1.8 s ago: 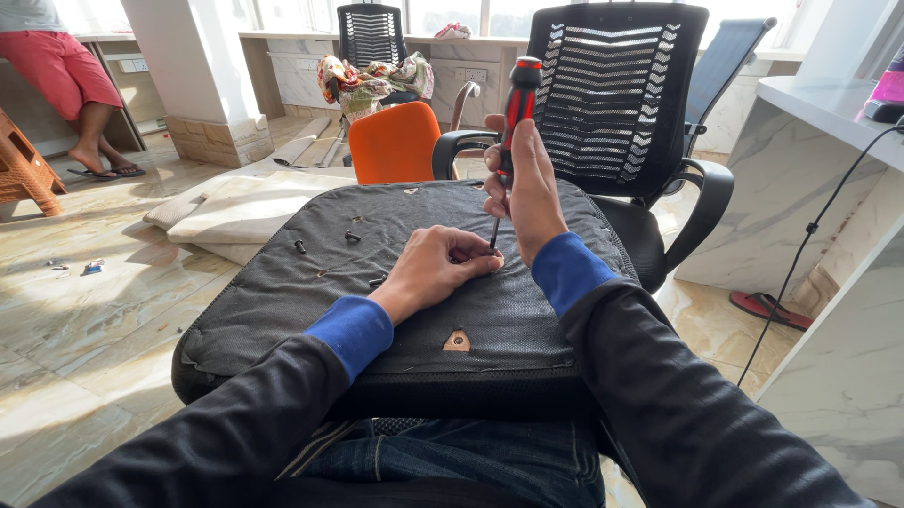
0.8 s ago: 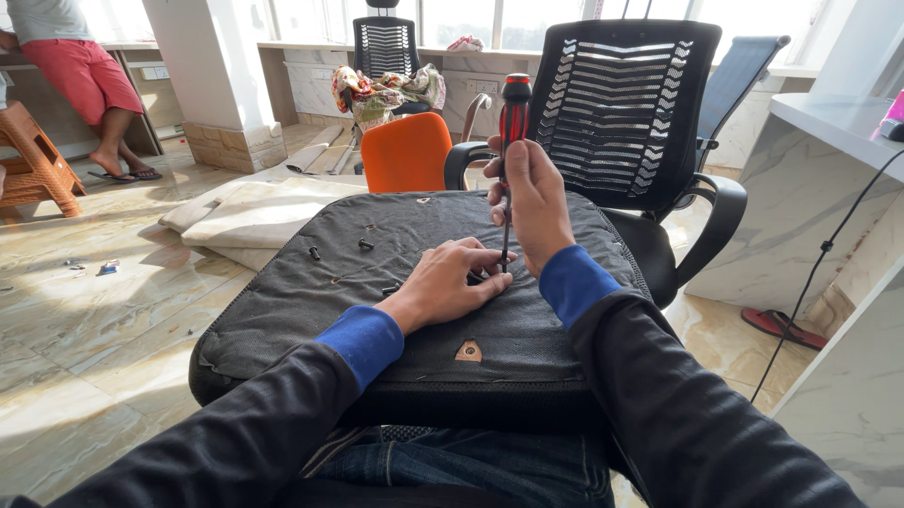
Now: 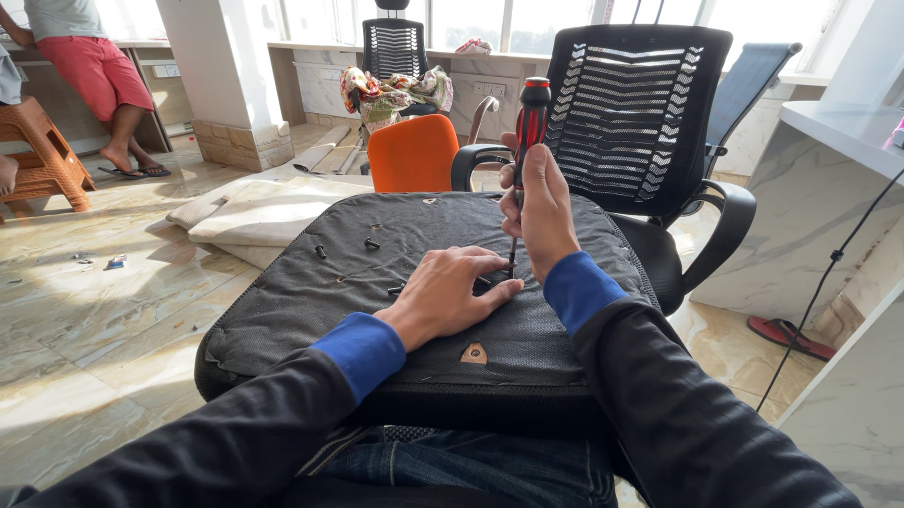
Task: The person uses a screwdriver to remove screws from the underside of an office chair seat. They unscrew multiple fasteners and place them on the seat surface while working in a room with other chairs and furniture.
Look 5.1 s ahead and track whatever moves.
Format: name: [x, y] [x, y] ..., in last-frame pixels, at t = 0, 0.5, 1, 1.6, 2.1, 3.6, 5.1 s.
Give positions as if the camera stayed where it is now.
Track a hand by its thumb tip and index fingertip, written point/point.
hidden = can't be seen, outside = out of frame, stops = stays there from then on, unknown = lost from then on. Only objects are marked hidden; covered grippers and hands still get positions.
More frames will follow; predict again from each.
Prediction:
left hand: [518, 289]/[503, 267] [435, 309]/[428, 256] [432, 311]/[428, 268] [431, 309]/[427, 274] stops
right hand: [532, 147]/[504, 146] [539, 145]/[507, 150] [522, 150]/[507, 150] [532, 145]/[516, 153] [552, 144]/[519, 148] [535, 148]/[521, 154] [522, 154]/[518, 158]

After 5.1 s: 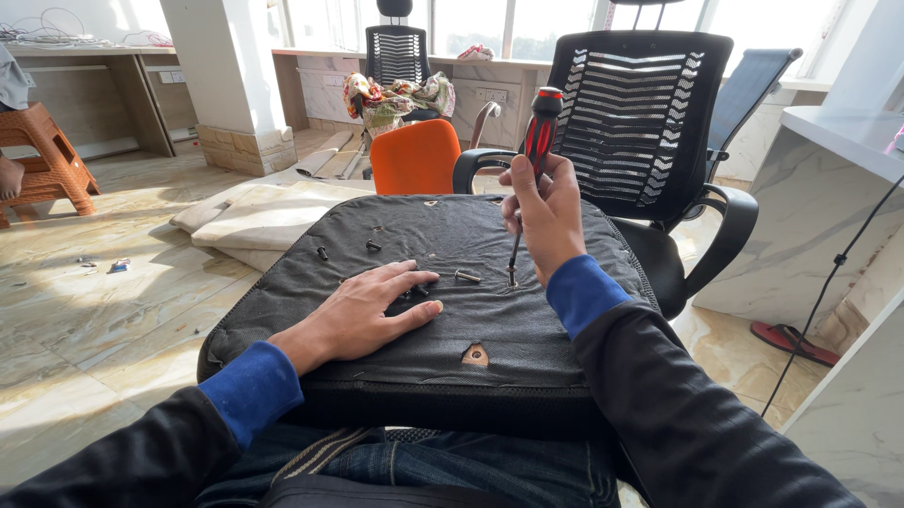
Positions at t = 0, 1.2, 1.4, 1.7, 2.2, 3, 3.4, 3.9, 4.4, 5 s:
right hand: [525, 159]/[521, 163] [536, 157]/[514, 160] [525, 158]/[522, 164] [526, 160]/[517, 159] [533, 156]/[509, 162] [540, 159]/[514, 162] [546, 154]/[529, 161] [544, 156]/[524, 157] [554, 154]/[528, 160] [531, 161]/[519, 160]

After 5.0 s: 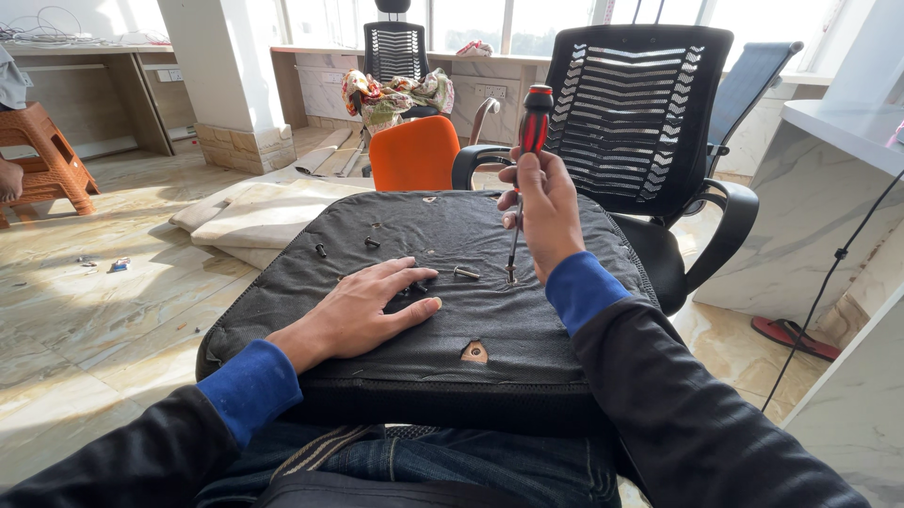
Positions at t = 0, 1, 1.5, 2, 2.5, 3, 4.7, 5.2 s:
right hand: [530, 156]/[518, 155] [526, 153]/[522, 160] [529, 151]/[514, 162] [538, 153]/[516, 160] [544, 154]/[515, 160] [548, 157]/[517, 161] [553, 161]/[525, 163] [530, 164]/[517, 166]

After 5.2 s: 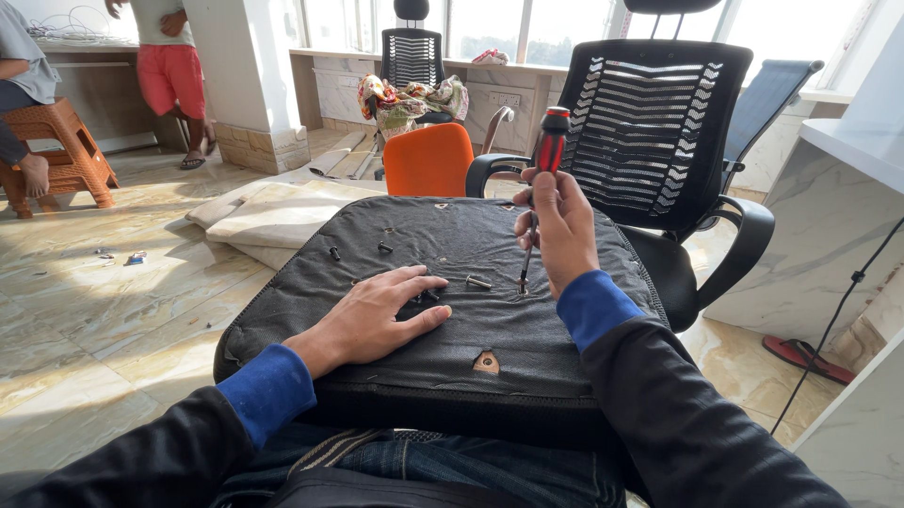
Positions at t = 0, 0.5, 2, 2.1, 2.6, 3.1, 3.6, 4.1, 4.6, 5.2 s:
red and black screwdriver: [542, 185] [550, 187] [555, 190] [554, 188] [549, 186] [544, 188] [550, 189] [550, 189] [561, 193] [556, 194]
right hand: [543, 177]/[530, 178] [552, 174]/[536, 179] [563, 169]/[540, 178] [568, 170]/[536, 172] [559, 172]/[536, 173] [543, 178]/[536, 178] [546, 177]/[539, 180] [542, 179]/[541, 181] [556, 175]/[547, 188] [567, 178]/[545, 176]

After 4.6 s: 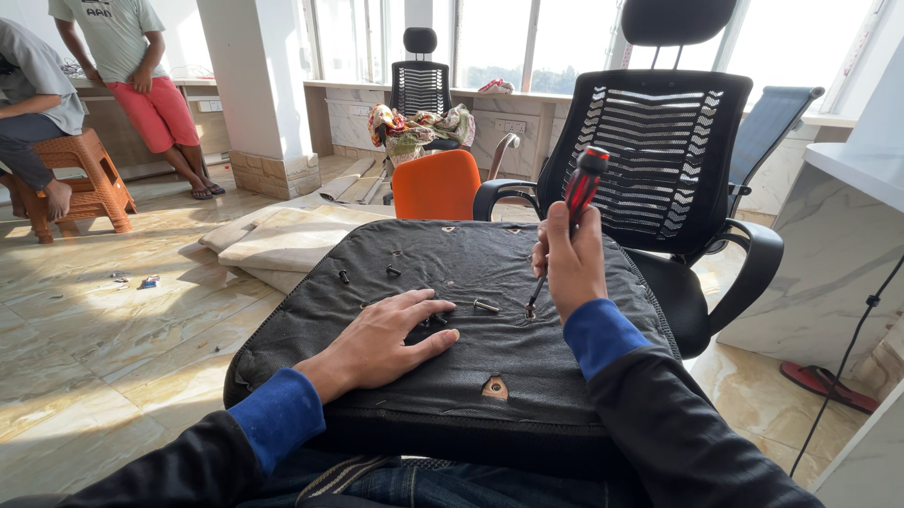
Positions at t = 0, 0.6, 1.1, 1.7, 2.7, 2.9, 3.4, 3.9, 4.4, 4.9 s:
red and black screwdriver: [566, 220] [562, 221] [559, 220] [557, 219] [560, 220] [561, 220] [553, 218] [557, 221] [552, 220] [548, 219]

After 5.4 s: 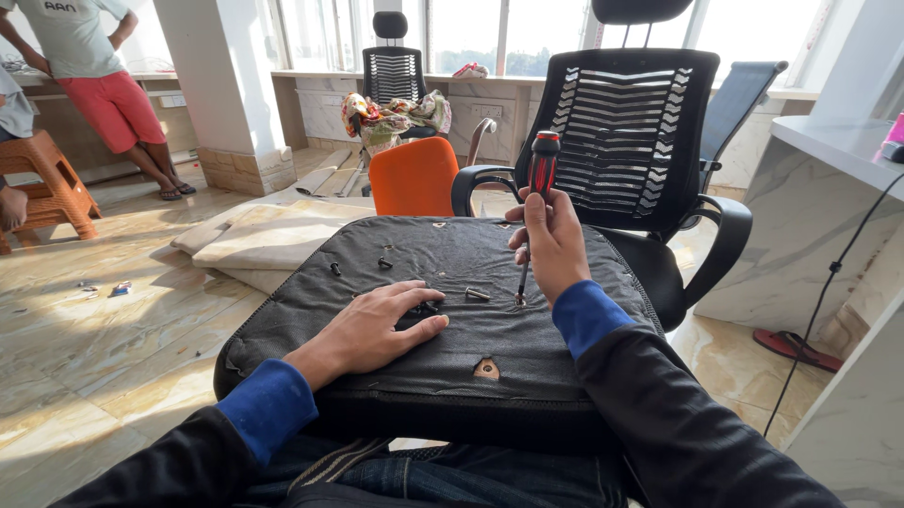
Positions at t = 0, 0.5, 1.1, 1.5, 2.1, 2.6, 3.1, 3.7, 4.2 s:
red and black screwdriver: [535, 206] [564, 212] [612, 226] [612, 222] [622, 224] [622, 225] [626, 227] [615, 225] [615, 224]
black office chair seat: [439, 319] [455, 324] [484, 338] stops
dark metal screw: [518, 301] [541, 309] [579, 333] stops
left hand: [442, 324]/[438, 298] [453, 331]/[453, 302] [475, 343]/[483, 318] stops
right hand: [538, 195]/[523, 196] [578, 196]/[553, 196] [619, 202]/[595, 212] [628, 203]/[600, 209] [622, 207]/[615, 214] [620, 206]/[608, 217] [632, 206]/[613, 210] [616, 213]/[608, 213] [607, 212]/[607, 222]

